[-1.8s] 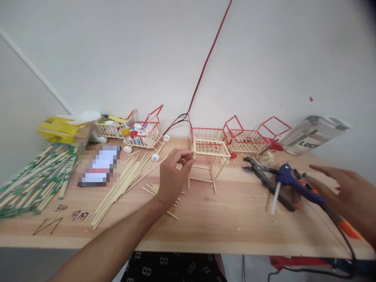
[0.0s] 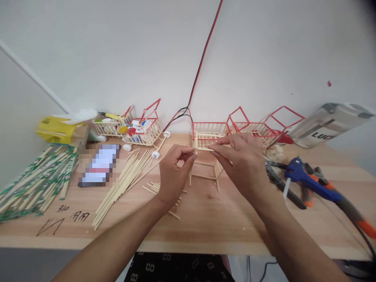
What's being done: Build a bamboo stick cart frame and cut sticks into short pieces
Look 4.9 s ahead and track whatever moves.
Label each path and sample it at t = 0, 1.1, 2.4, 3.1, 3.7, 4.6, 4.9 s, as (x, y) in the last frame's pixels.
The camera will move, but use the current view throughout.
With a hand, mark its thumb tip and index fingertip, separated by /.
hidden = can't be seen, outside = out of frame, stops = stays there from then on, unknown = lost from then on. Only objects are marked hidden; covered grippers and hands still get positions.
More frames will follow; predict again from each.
bamboo stick cart frame: (206, 159) (210, 161) (212, 159) (214, 161) (208, 164) (213, 167) (211, 167)
right hand: (212, 150)/(211, 151) (221, 152)/(219, 149) (223, 150)/(223, 151) (239, 144)/(239, 130) (223, 161)/(221, 159) (227, 152)/(219, 162) (223, 152)/(218, 169)

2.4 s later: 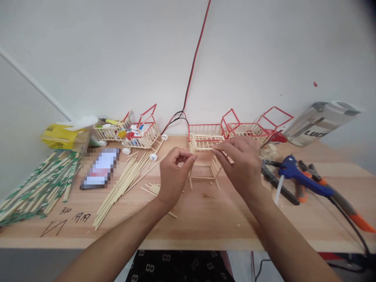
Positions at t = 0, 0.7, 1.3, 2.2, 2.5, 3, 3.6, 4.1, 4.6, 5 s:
bamboo stick cart frame: (204, 159) (206, 161) (202, 164) (206, 166) (205, 167) (203, 170) (200, 151) (201, 153) (202, 154) (201, 157)
left hand: (195, 156)/(193, 158) (191, 152)/(188, 154) (186, 151)/(183, 154) (189, 155)/(186, 153) (188, 156)/(186, 152) (189, 159)/(185, 157) (183, 157)/(181, 152) (184, 157)/(183, 155) (188, 154)/(187, 153) (191, 154)/(190, 154)
right hand: (214, 150)/(214, 151) (228, 144)/(228, 131) (215, 160)/(215, 159) (219, 152)/(213, 162) (215, 152)/(212, 168) (212, 154)/(212, 171) (212, 157)/(210, 137) (213, 158)/(211, 139) (215, 151)/(220, 131) (205, 152)/(204, 145)

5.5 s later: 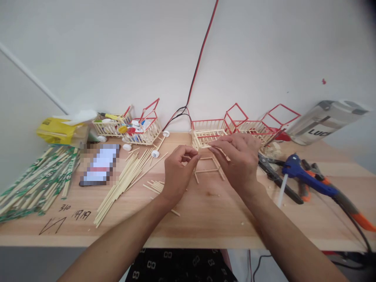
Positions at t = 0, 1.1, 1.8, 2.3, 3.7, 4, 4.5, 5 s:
left hand: (199, 155)/(198, 156) (200, 155)/(198, 155) (202, 160)/(192, 138) (202, 158)/(193, 137) (204, 165)/(198, 156) (197, 157)/(196, 146) (198, 156)/(202, 157) (198, 154)/(201, 154)
right hand: (211, 147)/(211, 146) (219, 147)/(223, 133) (225, 150)/(220, 139) (250, 136)/(239, 127) (220, 149)/(214, 149) (220, 149)/(214, 150) (220, 149)/(214, 151) (220, 150)/(216, 154)

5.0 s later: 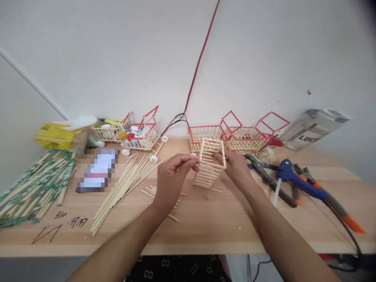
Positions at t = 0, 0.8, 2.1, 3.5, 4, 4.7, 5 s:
left hand: (196, 160)/(199, 159) (197, 161)/(199, 163) (202, 158)/(194, 175) (204, 165)/(196, 170) (197, 168)/(195, 173) (177, 154)/(178, 155) (172, 150)/(176, 151)

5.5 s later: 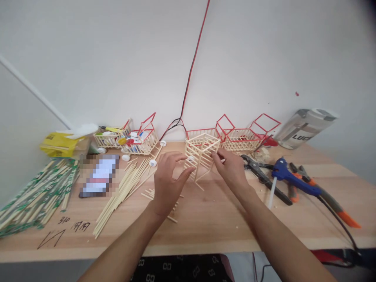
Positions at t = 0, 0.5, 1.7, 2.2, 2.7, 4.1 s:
bamboo stick cart frame: (201, 158) (197, 159) (192, 161) (190, 162) (189, 163) (196, 162)
left hand: (193, 167)/(188, 159) (193, 164)/(177, 143) (175, 156)/(172, 149) (172, 151)/(172, 152) (171, 150)/(172, 152) (185, 165)/(179, 148)
right hand: (214, 154)/(217, 164) (210, 157)/(213, 166) (203, 160)/(208, 162) (203, 162)/(207, 164) (202, 164)/(206, 166) (208, 156)/(213, 160)

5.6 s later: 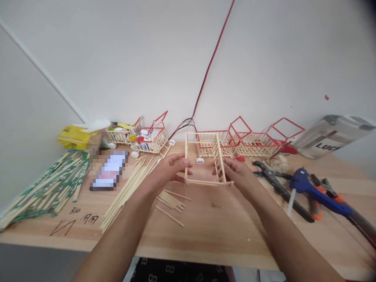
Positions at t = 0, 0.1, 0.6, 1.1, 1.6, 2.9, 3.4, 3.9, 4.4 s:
bamboo stick cart frame: (205, 160) (206, 159) (208, 161) (207, 163) (208, 163) (208, 182) stops
left hand: (191, 161)/(192, 159) (191, 161)/(190, 157) (183, 154)/(188, 151) (184, 156)/(187, 166) (186, 156)/(184, 169) (196, 189)/(192, 189) (188, 188)/(188, 192) (186, 167)/(183, 173) (198, 173)/(192, 185)
right hand: (216, 163)/(216, 169) (216, 163)/(215, 169) (214, 165)/(216, 172) (212, 165)/(211, 172) (213, 167)/(213, 172) (217, 185)/(223, 194) (222, 186)/(225, 195) (225, 176)/(235, 188) (220, 178)/(233, 191)

